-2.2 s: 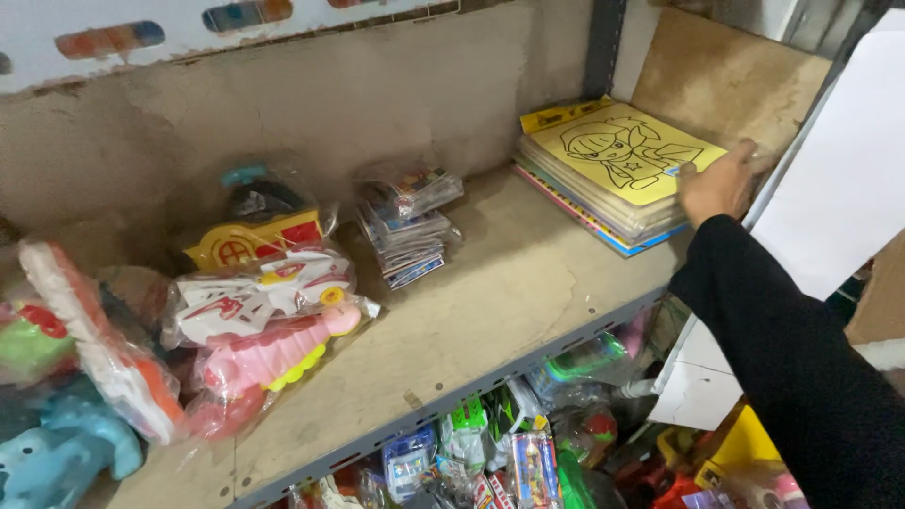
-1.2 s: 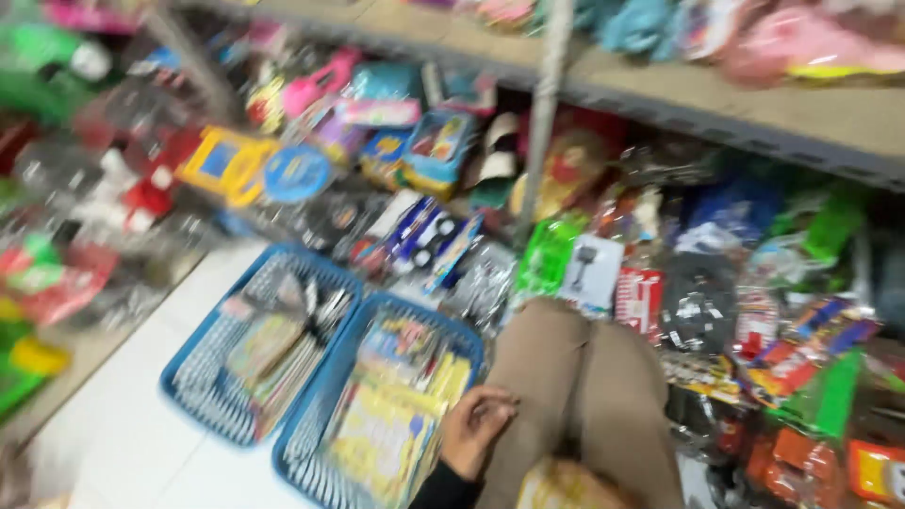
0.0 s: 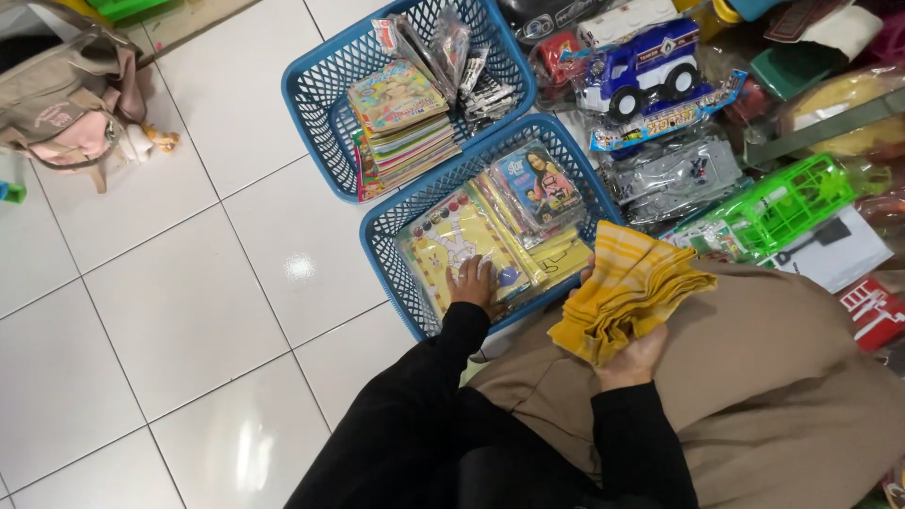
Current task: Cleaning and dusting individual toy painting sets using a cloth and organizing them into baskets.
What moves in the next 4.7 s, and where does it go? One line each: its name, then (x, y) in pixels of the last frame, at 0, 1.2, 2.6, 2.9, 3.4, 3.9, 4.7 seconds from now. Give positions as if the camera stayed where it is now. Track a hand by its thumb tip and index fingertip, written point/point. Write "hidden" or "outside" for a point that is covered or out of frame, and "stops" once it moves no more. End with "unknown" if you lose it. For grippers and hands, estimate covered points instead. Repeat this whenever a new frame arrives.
yellow checked cloth: (629, 293) (647, 298) outside outside outside outside outside
stack of painting sets: (461, 252) (455, 229) outside outside outside outside outside
clear plastic bag: (461, 252) (447, 236) outside outside outside outside outside
left hand: (505, 309)/(485, 263) (458, 240)/(443, 218) (897, 375)/outside (873, 364)/(891, 319) (897, 382)/(877, 360) (855, 404)/(843, 386) (843, 395)/(806, 389)
right hand: (659, 285)/(612, 254) (676, 280)/(636, 245) outside outside outside outside outside

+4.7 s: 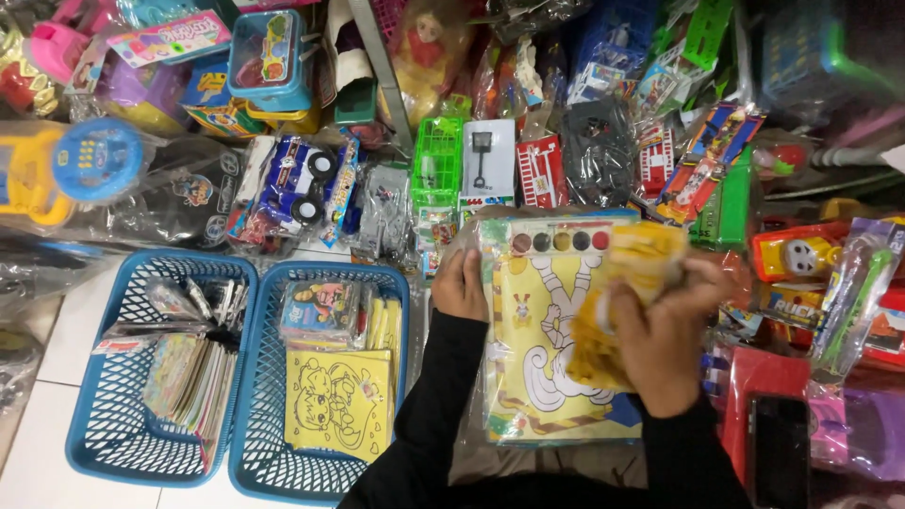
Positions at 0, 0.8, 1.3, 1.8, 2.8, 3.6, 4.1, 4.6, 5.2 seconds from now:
yellow checked cloth: (622, 300) (536, 264) (601, 260) (620, 284) (622, 321) (549, 449) stops
stack of painting sets: (559, 328) (570, 340) (556, 338) (568, 330) (564, 327) (571, 309) (551, 243) (490, 310) (487, 309)
clear plastic bag: (554, 325) (568, 337) (551, 335) (555, 329) (556, 325) (569, 286) (686, 159) (593, 285) (568, 319)
left hand: (474, 253)/(473, 267) (468, 258)/(473, 250) (462, 255)/(472, 255) (459, 276)/(461, 274) (479, 203)/(485, 213) (509, 174)/(514, 167) (392, 81)/(407, 59) (581, 178)/(589, 171) (613, 221)/(618, 213)
right hand: (609, 282)/(667, 258) (531, 276)/(524, 238) (591, 273)/(593, 233) (611, 290)/(619, 258) (614, 322)/(642, 284) (707, 272)/(704, 248) (802, 291)/(792, 264) (676, 366)/(716, 315) (668, 341)/(680, 313)

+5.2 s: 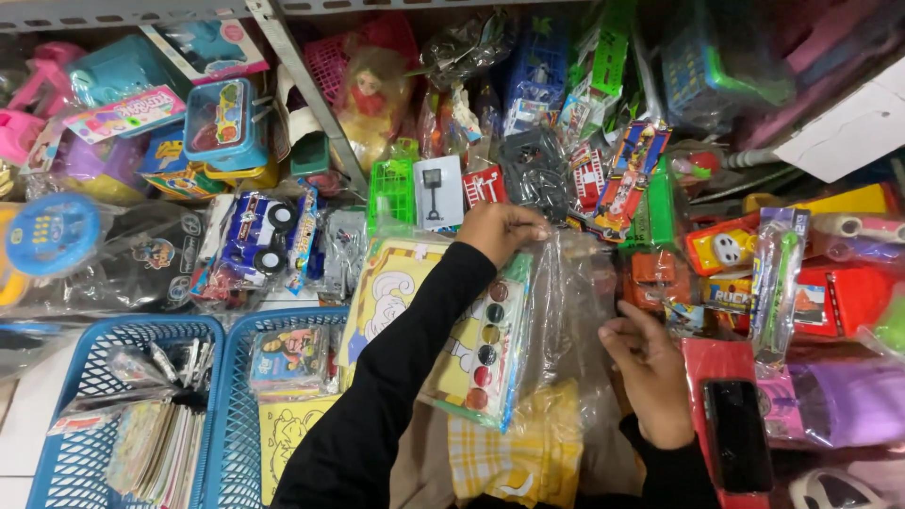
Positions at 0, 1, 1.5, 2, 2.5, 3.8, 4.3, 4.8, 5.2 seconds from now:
stack of painting sets: (441, 328) (446, 325) (466, 324) (466, 336) (467, 344) hidden hidden (446, 260) (471, 290)
clear plastic bag: (516, 328) (515, 330) (503, 330) (523, 335) (509, 342) (264, 439) (263, 425) (270, 415) (289, 386)
left hand: (542, 234)/(545, 226) (591, 276)/(597, 268) (379, 250)/(374, 256) (382, 271)/(383, 275) (363, 284)/(364, 283) outside outside (249, 433)/(261, 423) (383, 296)/(377, 280)
right hand: (606, 336)/(614, 309) (548, 342)/(545, 332) (573, 348)/(561, 330) (547, 359)/(547, 311) (532, 345)/(538, 311) unknown

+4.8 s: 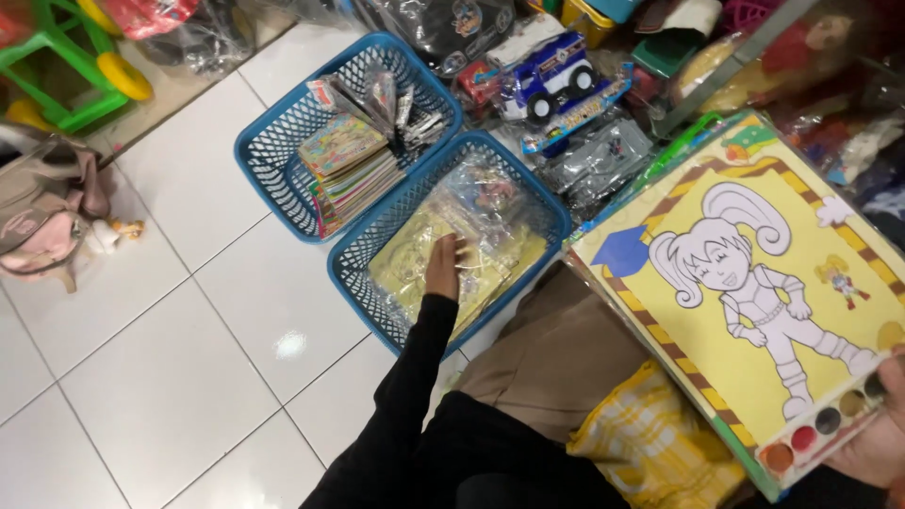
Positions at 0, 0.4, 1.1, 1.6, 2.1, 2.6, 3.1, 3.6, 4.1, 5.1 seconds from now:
yellow checked cloth: (658, 445) (658, 445) (645, 429) outside (800, 472) (746, 393) (732, 396) (727, 387) (712, 352) (704, 352)
stack of painting sets: (749, 297) (748, 349) (767, 352) (838, 350) stops
clear plastic bag: (464, 240) (489, 234) stops
left hand: (448, 241)/(452, 238) (663, 265)/(660, 241) (679, 292)/(668, 259) outside (823, 390)/(811, 370) (700, 267)/(697, 224) (690, 267)/(705, 226) (690, 263)/(688, 229) (683, 266)/(693, 235) (702, 270)/(700, 226)
right hand: (890, 376)/(877, 375) (874, 400)/(892, 382) (633, 453)/(649, 436) outside (845, 497)/outside (689, 331)/(786, 304) (741, 335)/(815, 302) (732, 330)/(784, 292) (718, 281)/(745, 234) (710, 265)/(735, 226)

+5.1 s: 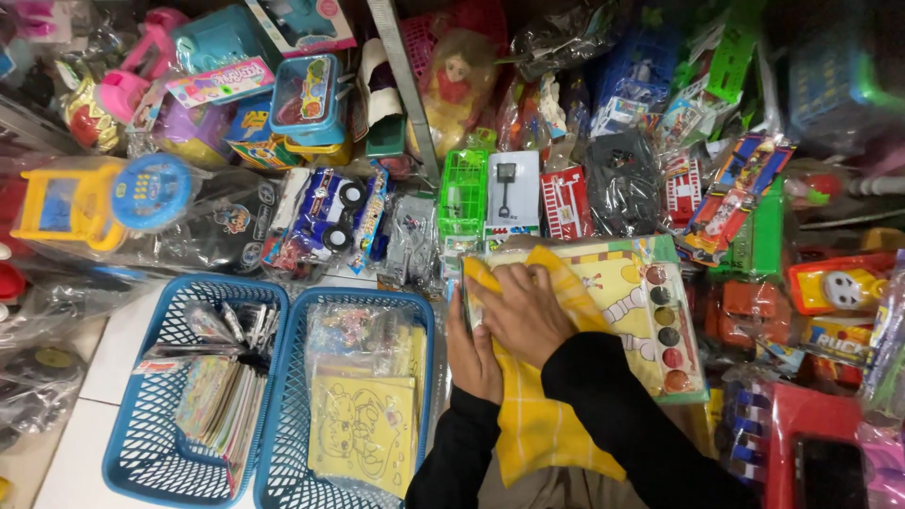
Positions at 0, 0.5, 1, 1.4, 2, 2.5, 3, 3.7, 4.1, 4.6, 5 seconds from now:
yellow checked cloth: (544, 370) (579, 366) (605, 383) (614, 387) (577, 385) (556, 397) (547, 400) (536, 440) (555, 443) (605, 401) (595, 400)
left hand: (481, 322)/(458, 287) (495, 321)/(484, 289) (504, 323)/(487, 292) (503, 322)/(487, 291) (484, 323)/(470, 294) (481, 301)/(472, 282) (478, 304)/(470, 286) (480, 306)/(476, 292) (475, 304)/(458, 287) (557, 440)/(570, 404) (512, 347)/(475, 307)
right hand: (487, 308)/(475, 272) (531, 307)/(525, 268) (615, 295)/(619, 259) (650, 304)/(665, 271) (563, 316)/(567, 280) (516, 341)/(511, 303) (503, 346)/(496, 320) (489, 426)/(470, 407) (516, 411)/(497, 385) (577, 360)/(604, 316) (530, 387)/(562, 330)

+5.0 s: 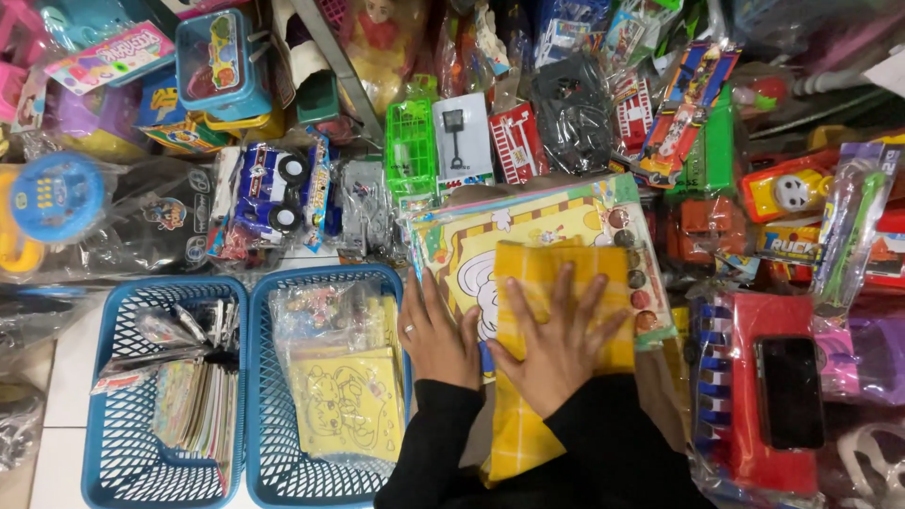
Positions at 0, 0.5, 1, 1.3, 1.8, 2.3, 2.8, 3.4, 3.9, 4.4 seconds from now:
yellow checked cloth: (559, 346) (568, 329) (582, 338) (543, 326) (566, 329) (548, 319) (546, 327) (508, 391) (591, 404) (552, 430)
left hand: (470, 309)/(425, 274) (466, 305)/(421, 272) (466, 305)/(430, 276) (465, 307)/(427, 276) (460, 307)/(430, 278) (443, 309)/(421, 279) (443, 309)/(427, 279) (419, 328)/(417, 289) (451, 306)/(433, 292) (435, 322)/(426, 325)
right hand: (494, 344)/(517, 283) (564, 279)/(575, 229) (603, 269)/(624, 222) (535, 276)/(538, 226) (559, 272)/(562, 223) (549, 267)/(545, 218) (533, 301)/(539, 253) (487, 383)/(464, 344) (613, 360)/(632, 316) (573, 395)/(559, 356)

